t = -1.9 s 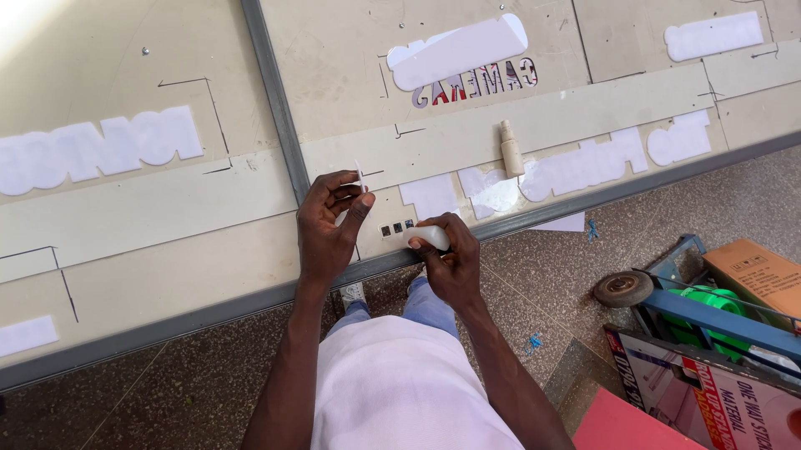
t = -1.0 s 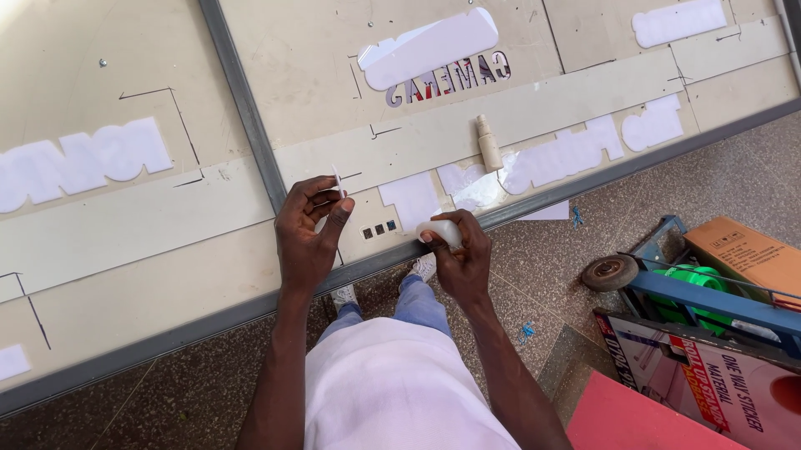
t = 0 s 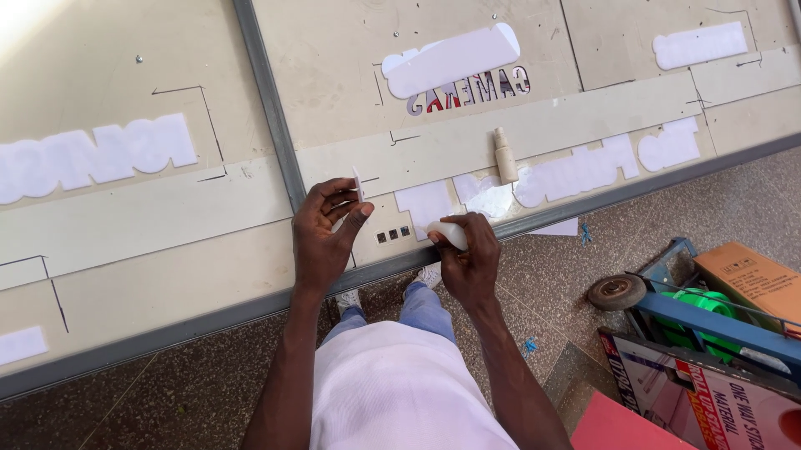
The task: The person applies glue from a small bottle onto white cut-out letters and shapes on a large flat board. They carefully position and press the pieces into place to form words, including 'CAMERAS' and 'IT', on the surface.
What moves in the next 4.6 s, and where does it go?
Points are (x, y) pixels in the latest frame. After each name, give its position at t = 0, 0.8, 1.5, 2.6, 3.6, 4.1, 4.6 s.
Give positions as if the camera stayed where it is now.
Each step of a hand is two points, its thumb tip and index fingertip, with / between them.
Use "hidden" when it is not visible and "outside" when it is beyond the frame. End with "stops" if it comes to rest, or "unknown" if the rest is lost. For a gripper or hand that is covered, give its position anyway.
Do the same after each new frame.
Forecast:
translucent white glue bottle: (449, 234) (438, 242) (471, 197) (415, 149) stops
small white rectangular acrylic piece: (358, 188) (364, 187) (367, 197) (395, 226) (388, 232) stops
left hand: (369, 206)/(350, 182) (373, 206)/(358, 185) (376, 214)/(366, 195) (404, 239)/(405, 210) (375, 249)/(371, 230) stops
right hand: (431, 230)/(443, 224) (418, 241)/(428, 234) (467, 200)/(481, 188) (415, 232)/(404, 213) (434, 221)/(425, 199) (433, 220)/(425, 206) (422, 230)/(414, 218)

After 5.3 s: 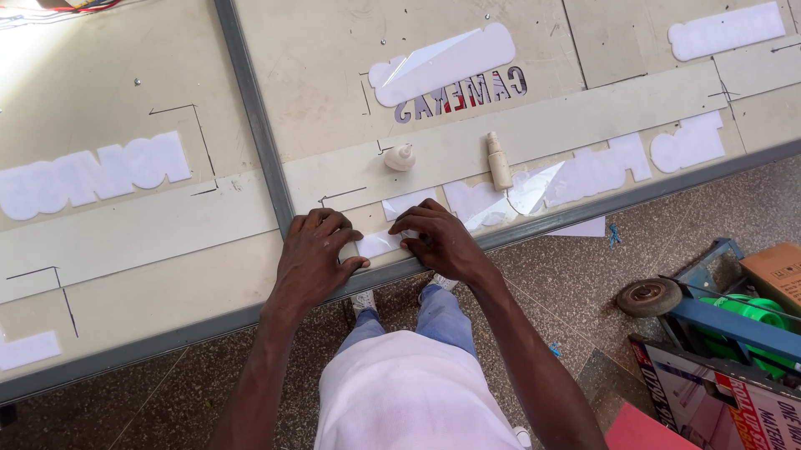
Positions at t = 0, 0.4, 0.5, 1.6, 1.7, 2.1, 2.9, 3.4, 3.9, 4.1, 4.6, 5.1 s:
slim cream spray bottle: (498, 162) (498, 162) (498, 162) (498, 162) (498, 162) (499, 167) (488, 214) (448, 216) (437, 210) (417, 213) (419, 235) (429, 242)
left hand: (365, 262)/(357, 243) (363, 262)/(359, 242) (362, 262)/(359, 242) (362, 263)/(358, 239) (366, 262)/(359, 237) (359, 241)/(358, 228) (355, 239)/(354, 233) (346, 231)/(352, 224) (338, 226)/(347, 219) (328, 225)/(342, 213) (316, 225)/(318, 202) (380, 292)/(392, 239)
right hand: (402, 241)/(392, 236) (403, 240)/(394, 234) (403, 239)/(394, 232) (406, 236)/(399, 218) (425, 218)/(421, 201) (487, 172)/(503, 150) (506, 202)/(480, 196) (422, 212)/(443, 222) (419, 198)/(438, 215) (395, 207)/(417, 218) (397, 235)/(419, 242) (406, 246)/(408, 238)

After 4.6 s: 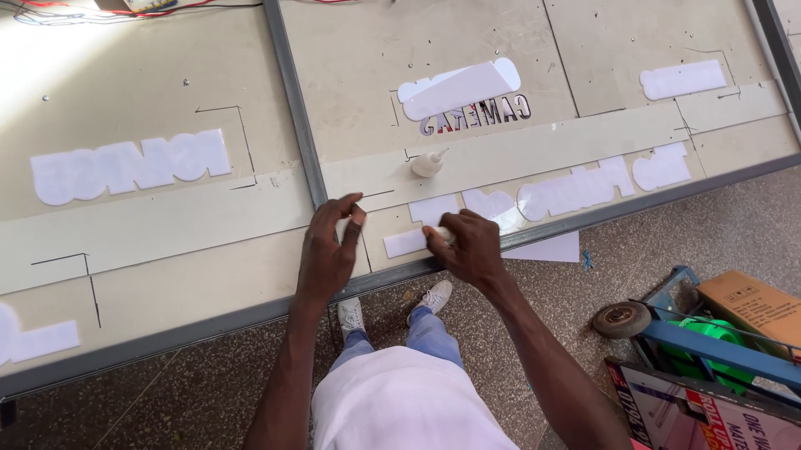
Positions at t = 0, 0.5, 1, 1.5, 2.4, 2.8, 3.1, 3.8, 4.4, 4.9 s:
translucent white glue bottle: (427, 165) (427, 165) (427, 165) (427, 165) (427, 165) (427, 165) (427, 165) (427, 165) (426, 163) (489, 200)
slim cream spray bottle: (443, 234) (456, 238) (440, 240) (440, 243) (444, 245) (476, 229) (458, 234) (491, 213) (453, 168) (522, 210)
left hand: (359, 216)/(360, 196) (404, 288)/(423, 234) (407, 285)/(417, 231) (407, 286)/(413, 234) (407, 286)/(415, 234) (408, 284)/(417, 231) (407, 283)/(418, 232) (409, 264)/(393, 217) (410, 271)/(403, 227) (327, 264)/(367, 208)
right hand: (425, 232)/(443, 240) (435, 242)/(436, 234) (427, 244)/(430, 243) (432, 250)/(433, 249) (433, 251)/(436, 250) (453, 227)/(452, 234) (434, 233)/(437, 241) (465, 211)/(459, 209) (423, 172)/(428, 155) (487, 208)/(497, 196)

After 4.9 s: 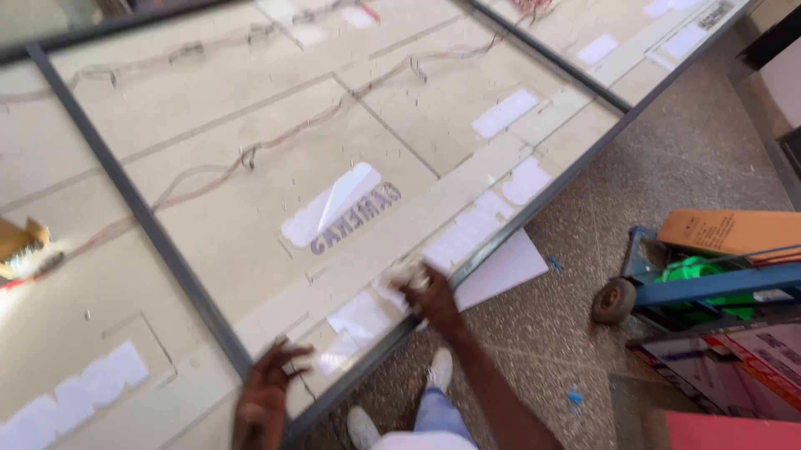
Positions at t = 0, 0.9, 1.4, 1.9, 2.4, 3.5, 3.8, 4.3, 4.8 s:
translucent white glue bottle: (398, 276) (478, 262) (457, 174) (446, 167) stops
slim cream spray bottle: (418, 276) (499, 265) (469, 173) (456, 167) stops
left hand: (247, 414)/(281, 340) (371, 302)/(373, 292) (388, 207)/(393, 200) (387, 205)/(389, 204) (390, 203)/(389, 205) (393, 200)/(386, 202) (393, 200)/(388, 204) (328, 159)/(331, 176) (397, 201)/(395, 200)
right hand: (393, 286)/(399, 272) (474, 269)/(475, 258) (452, 181)/(451, 170) (442, 174)/(441, 161) stops

